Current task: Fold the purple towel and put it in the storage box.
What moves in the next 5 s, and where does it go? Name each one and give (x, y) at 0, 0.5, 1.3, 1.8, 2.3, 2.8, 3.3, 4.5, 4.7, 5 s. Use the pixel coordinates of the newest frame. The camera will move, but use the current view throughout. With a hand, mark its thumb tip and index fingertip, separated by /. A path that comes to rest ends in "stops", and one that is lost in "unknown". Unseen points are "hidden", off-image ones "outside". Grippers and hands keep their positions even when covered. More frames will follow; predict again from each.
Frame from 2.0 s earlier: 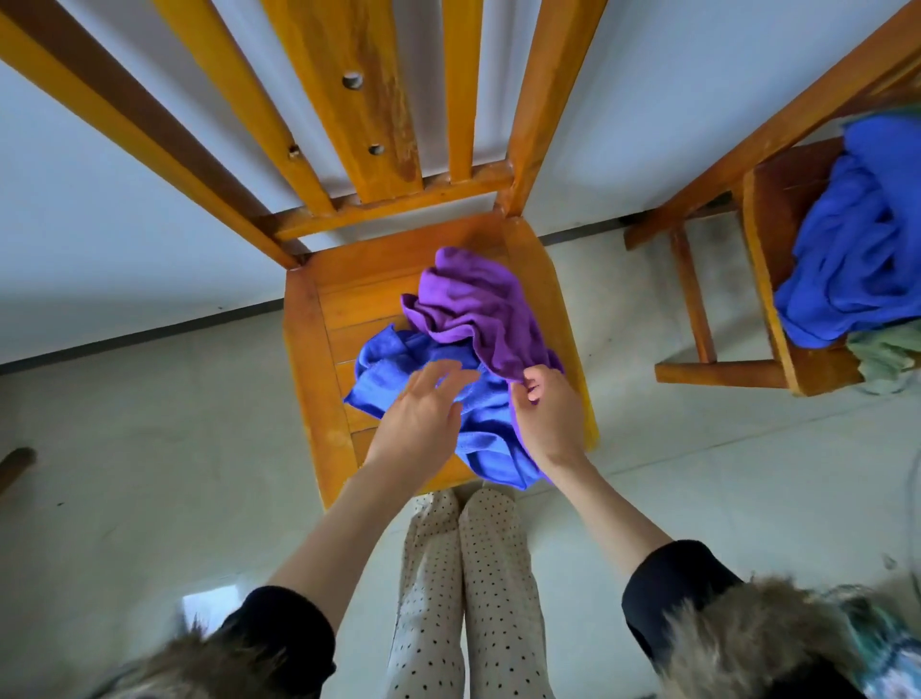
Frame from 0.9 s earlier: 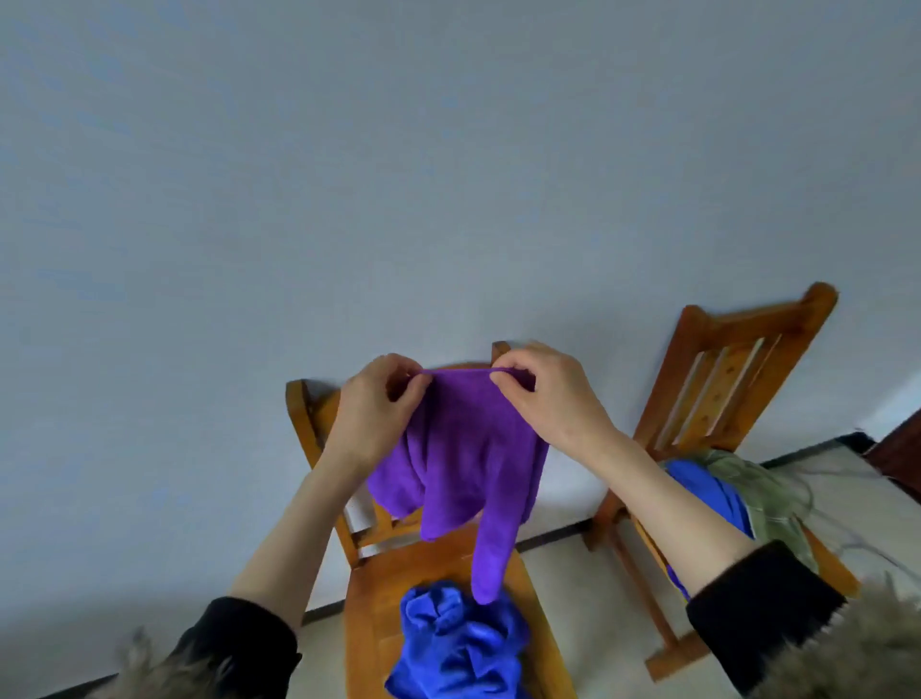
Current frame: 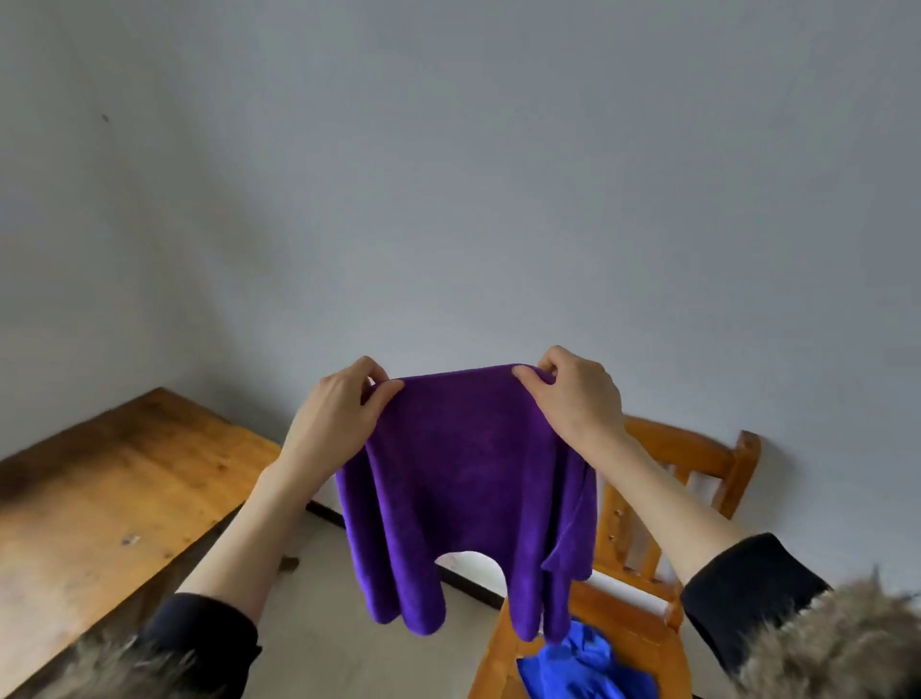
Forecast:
purple towel: (463, 476) (228, 576) (34, 544) (67, 514) (83, 514) (82, 543) (77, 541) (48, 554) (72, 545) (62, 548)
left hand: (398, 376)/(387, 386) (73, 544)/(76, 553) outside outside outside outside outside outside (52, 538)/(58, 529) (150, 495)/(155, 487)
right hand: (516, 361)/(539, 380) (291, 400)/(288, 407) (125, 415)/(157, 417) (120, 418)/(139, 418) (117, 427)/(123, 424) (53, 528)/(59, 514) (11, 576)/(24, 563) (51, 525)/(57, 509) (124, 499)/(139, 487) (192, 480)/(209, 476)

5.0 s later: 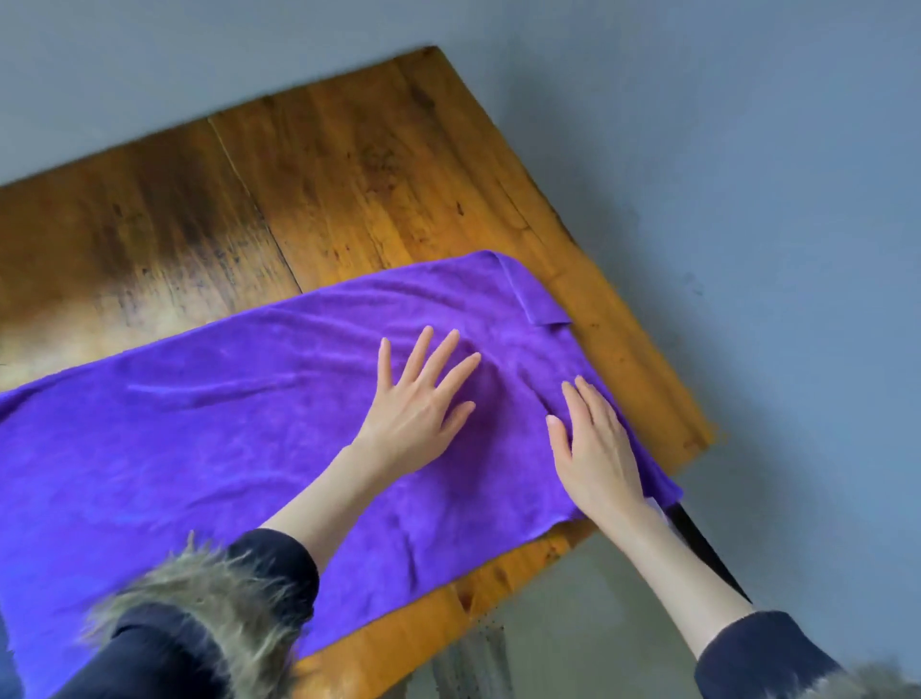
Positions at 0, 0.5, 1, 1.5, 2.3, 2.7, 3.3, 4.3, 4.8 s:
purple towel: (317, 454) (384, 390) (460, 421) (501, 387) (475, 431) (277, 529) (274, 495) (302, 484) (33, 587)
left hand: (468, 406)/(467, 365) (511, 340)/(530, 306) (533, 308)/(535, 299) (585, 211)/(577, 217) (495, 211)/(513, 214) (245, 241)/(277, 240) (38, 455)/(79, 449) (100, 524)/(114, 519) outside
right hand: (550, 414)/(564, 392) (648, 393)/(645, 393) (640, 412)/(657, 408) (708, 360)/(709, 371) (709, 356)/(704, 374) (526, 446)/(525, 469) (164, 675)/(196, 659) (367, 667)/(369, 659) outside/(371, 631)

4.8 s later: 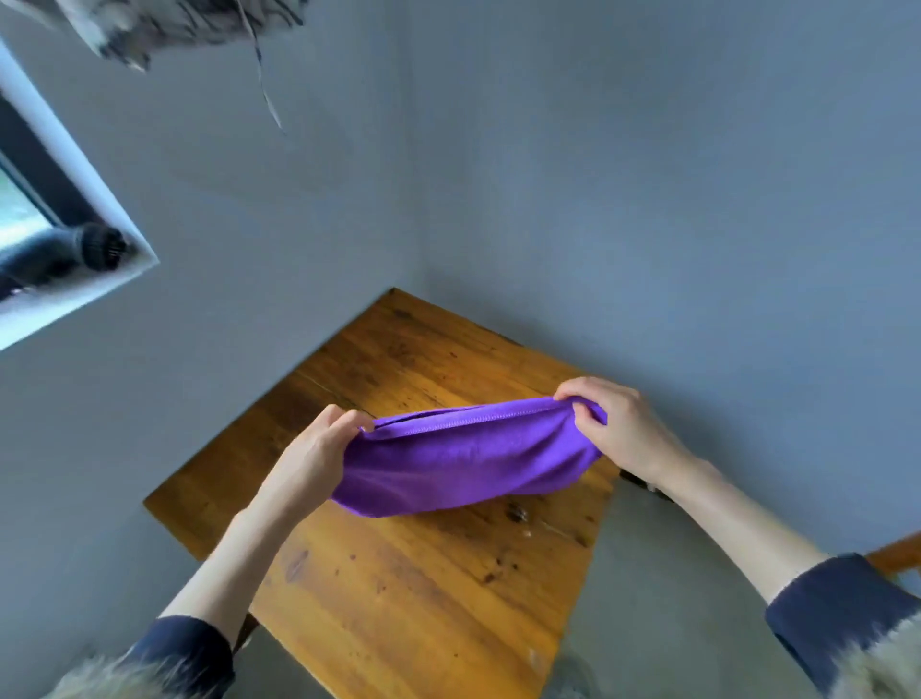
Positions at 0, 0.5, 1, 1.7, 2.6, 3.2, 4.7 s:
purple towel: (463, 458) (429, 480) (375, 398) (334, 429) (308, 427) (297, 401) (307, 429)
left hand: (346, 432)/(374, 428) (317, 361)/(315, 370) (213, 295)/(226, 296) (129, 313)/(141, 294) (16, 259)/(22, 243) outside/(5, 221) outside
right hand: (578, 404)/(554, 398) (597, 377)/(572, 373) (578, 307)/(565, 308) (551, 302)/(544, 306) (542, 225)/(528, 240) (556, 206)/(541, 219) (531, 217)/(519, 224)

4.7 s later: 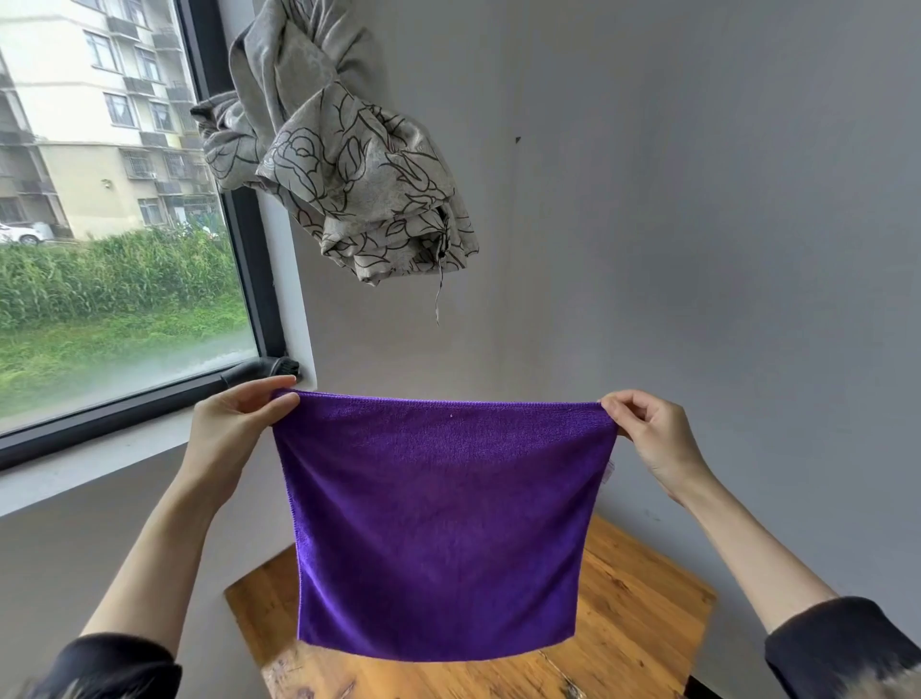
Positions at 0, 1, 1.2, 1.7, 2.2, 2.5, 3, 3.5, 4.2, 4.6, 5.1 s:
purple towel: (443, 522) (469, 496) (474, 571) outside outside outside outside outside outside outside outside
left hand: (298, 395)/(294, 370) (345, 464)/(346, 463) (353, 569)/(353, 571) outside (387, 639)/(389, 642) (386, 639)/(388, 638) (454, 683)/(450, 649) outside/(428, 687) outside/(373, 679) outside outside
right hand: (603, 403)/(594, 406) (593, 443)/(585, 428) (598, 540)/(583, 524) outside/(611, 697) (603, 639)/(592, 624) (589, 630)/(581, 618) (519, 674)/(520, 647) outside/(548, 671) outside outside outside

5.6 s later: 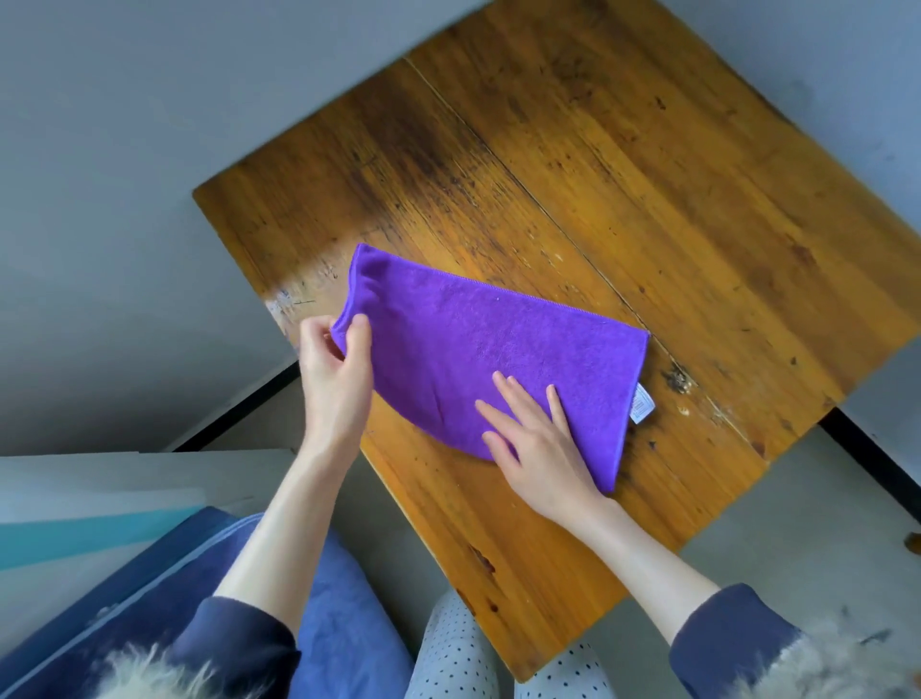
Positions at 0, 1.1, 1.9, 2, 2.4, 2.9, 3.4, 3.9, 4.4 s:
purple towel: (489, 366) (547, 380) (556, 390) (558, 391) (558, 391) (558, 391) (558, 394) (543, 427) (486, 452)
left hand: (356, 314)/(351, 336) (593, 474)/(602, 465) (547, 437)/(579, 414) (520, 394)/(547, 354) (545, 365)/(544, 321) (523, 412)/(524, 367) (490, 368)/(483, 338) (490, 402)/(476, 394) (405, 445)/(403, 433)
right hand: (484, 426)/(475, 399) (628, 333)/(616, 329) (664, 353)/(658, 327) (630, 368)/(621, 341) (575, 382)/(584, 338) (568, 429)/(572, 383) (627, 394)/(641, 391) (593, 410)/(596, 423) (542, 412)/(557, 388)

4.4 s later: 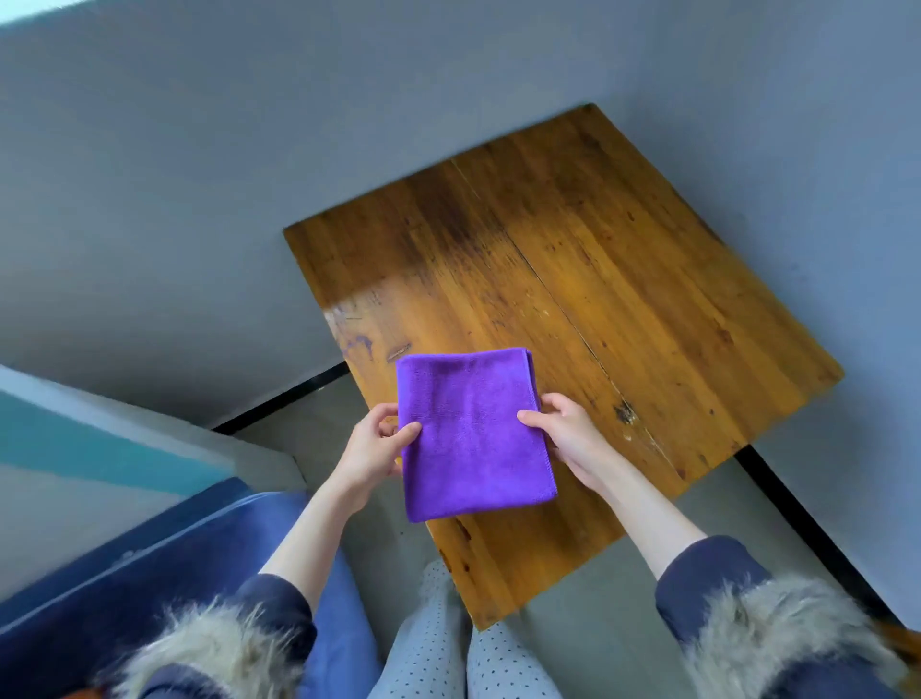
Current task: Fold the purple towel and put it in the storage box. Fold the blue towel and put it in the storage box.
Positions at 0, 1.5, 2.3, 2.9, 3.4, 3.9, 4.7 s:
purple towel: (473, 432) outside outside outside outside outside hidden
left hand: (417, 421)/(416, 414) outside outside outside outside outside outside
right hand: (515, 410)/(528, 400) outside outside outside outside outside outside

